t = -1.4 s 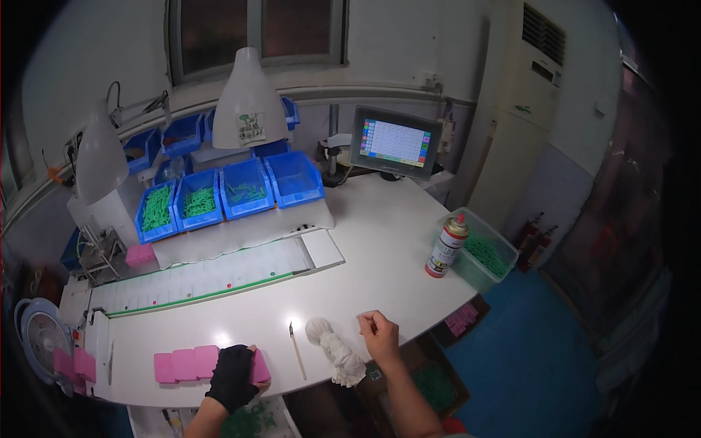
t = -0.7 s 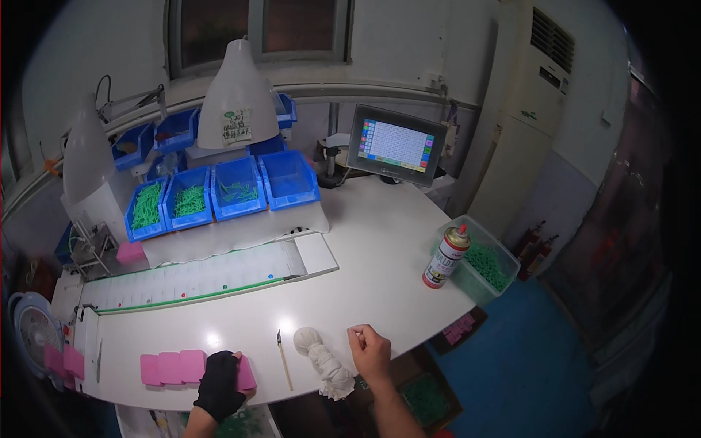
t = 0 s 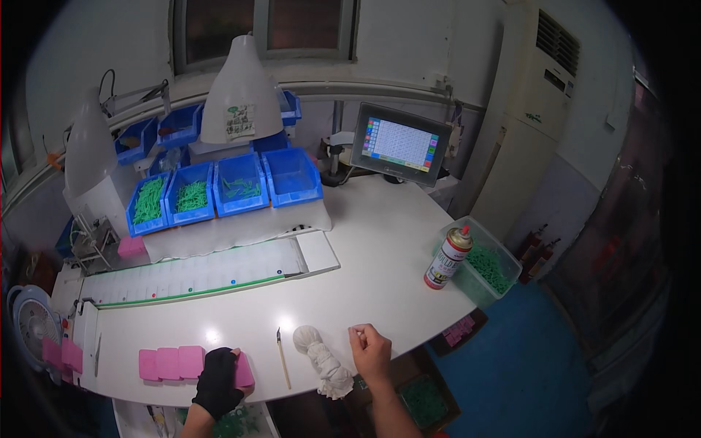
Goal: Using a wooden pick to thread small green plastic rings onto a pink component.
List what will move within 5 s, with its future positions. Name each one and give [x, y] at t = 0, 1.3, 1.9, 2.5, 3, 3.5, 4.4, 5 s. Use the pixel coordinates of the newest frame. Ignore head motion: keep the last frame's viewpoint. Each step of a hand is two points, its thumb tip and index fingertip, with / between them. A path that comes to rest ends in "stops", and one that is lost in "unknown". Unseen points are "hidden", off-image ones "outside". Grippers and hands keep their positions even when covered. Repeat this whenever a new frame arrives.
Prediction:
pink square rubber mold: hidden [130, 256] [123, 284] [96, 287] [96, 287] hidden hidden hidden
pink square rubber mold: [191, 361] [191, 361] [191, 361] [191, 361] [196, 369] [223, 411] [222, 386] [226, 395]
right hand: [350, 330]/[355, 332] [377, 326]/[377, 329] [394, 321]/[394, 321] [386, 317]/[387, 318] [387, 320]/[384, 322] [236, 396]/[228, 394] [230, 388]/[229, 380] [243, 387]/[233, 380]

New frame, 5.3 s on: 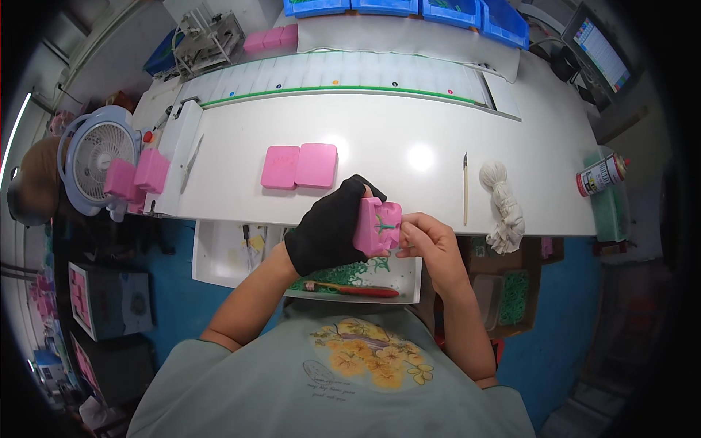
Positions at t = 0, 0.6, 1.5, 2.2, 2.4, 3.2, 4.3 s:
pink square rubber mold: [377, 227] [377, 247] [335, 236] [327, 216] [322, 220] [334, 250] [325, 225]
pink U-shaped mold insert: hidden hidden [351, 249] [344, 224] [345, 232] hidden [347, 223]
small green ring: [387, 227] [375, 235] [353, 250] [347, 224] [351, 232] hidden [371, 219]
left hand: [387, 251]/[371, 202] [370, 255]/[377, 224] [289, 240]/[362, 206] [293, 223]/[353, 199] [300, 234]/[363, 209] [352, 286]/[352, 209] [317, 258]/[321, 178]
right hand: [404, 223]/[392, 221] [385, 241]/[386, 243] [379, 247]/[374, 245] [371, 235]/[378, 214] [355, 246]/[353, 222] [359, 258]/[375, 229] [368, 231]/[371, 216]

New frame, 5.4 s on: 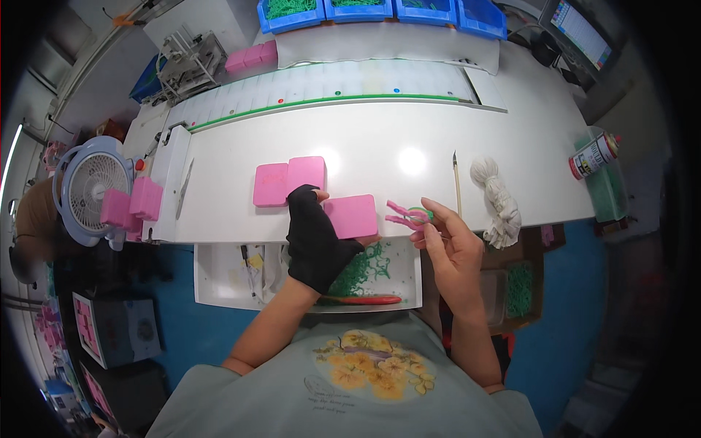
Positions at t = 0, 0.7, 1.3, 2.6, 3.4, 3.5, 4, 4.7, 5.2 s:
pink U-shaped mold insert: [409, 217] [372, 249] [376, 251] [380, 269] [377, 240] [376, 240] [372, 248] [373, 247] [379, 249]
small green ring: [421, 215] [384, 249] [381, 252] [382, 257] [376, 237] [375, 238] [366, 242] [368, 243] [377, 246]
left hand: [371, 234]/[325, 198] [380, 260]/[375, 243] [378, 261]/[371, 251] [373, 266]/[372, 261] [371, 256]/[362, 244] [369, 256]/[358, 243] [377, 263]/[360, 254] [370, 262]/[362, 255] [378, 271]/[364, 261]
right hand: [426, 228]/[423, 203] [394, 257]/[400, 229] [392, 261]/[396, 234] [389, 258]/[401, 240] [383, 257]/[386, 253] [384, 256]/[386, 253] [377, 265]/[386, 256] [380, 265]/[386, 257] [392, 260]/[390, 257]

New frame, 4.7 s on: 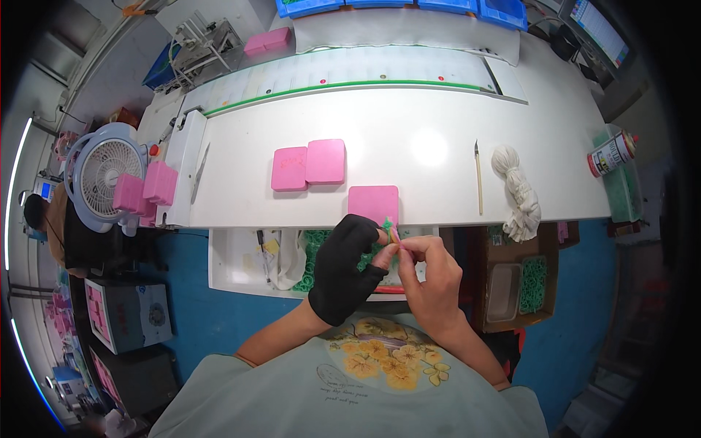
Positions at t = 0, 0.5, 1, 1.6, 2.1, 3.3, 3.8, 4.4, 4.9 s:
left hand: [390, 250]/[382, 242] [398, 259]/[385, 249] [389, 241]/[396, 243] [387, 243]/[396, 246] [388, 243]/[396, 244] [384, 252]/[382, 242] [384, 253]/[379, 245] [388, 240]/[395, 241] [389, 244]/[389, 256]
right hand: [400, 253]/[407, 246] [413, 248]/[410, 245] [406, 256]/[406, 250] [406, 256]/[409, 250] [403, 251]/[405, 246] [395, 254]/[401, 246] [399, 257]/[402, 257] [415, 248]/[413, 246] [416, 244]/[414, 243]

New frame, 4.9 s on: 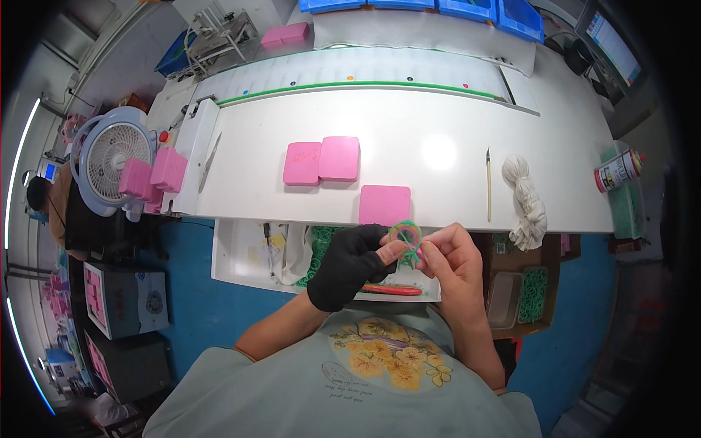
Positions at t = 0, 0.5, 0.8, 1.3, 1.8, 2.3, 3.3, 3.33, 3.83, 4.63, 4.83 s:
pink U-shaped mold insert: [409, 239] [417, 241] [442, 187] [437, 183] stops
small green ring: [404, 242] [404, 246] [402, 237] [402, 234] [397, 243] [399, 244] [395, 258] [395, 258] [399, 257] [392, 246] [393, 247]
wooden pick with metal tip: [490, 185] [490, 185] [490, 185] [490, 185] [490, 185] [490, 185] [490, 185] [490, 185] [490, 185] [505, 159] [473, 240]
left hand: [399, 244]/[397, 257] [393, 248]/[385, 255] [390, 241]/[385, 244] [390, 239]/[390, 241] [384, 240]/[388, 241] [390, 248]/[393, 249] [395, 262]/[399, 248] [396, 266]/[401, 252] [389, 260]/[400, 248] [384, 251]/[390, 241] [383, 253]/[392, 241]
right hand: [426, 246]/[424, 245] [431, 247]/[435, 248] [456, 202]/[458, 201] [408, 248]/[410, 245] [404, 256]/[413, 252] [405, 258]/[415, 256] [400, 264]/[410, 260] [399, 264]/[410, 261] [405, 261]/[417, 254] [506, 165]/[501, 157] [453, 243]/[449, 233]

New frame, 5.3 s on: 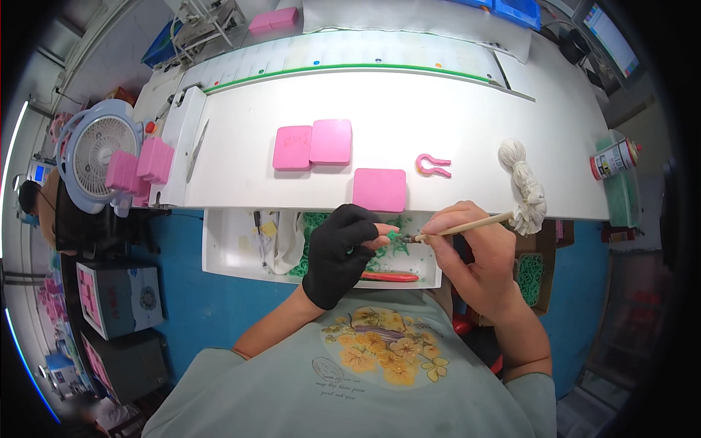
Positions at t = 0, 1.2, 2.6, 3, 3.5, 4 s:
wooden pick with metal tip: [460, 228] [452, 214] [465, 254] [455, 266] [449, 278] [458, 268]
right hand: [433, 238]/[431, 226] [429, 236]/[429, 224] [437, 248]/[432, 235] [430, 257]/[427, 243] [434, 267]/[425, 260] [440, 264]/[434, 255]

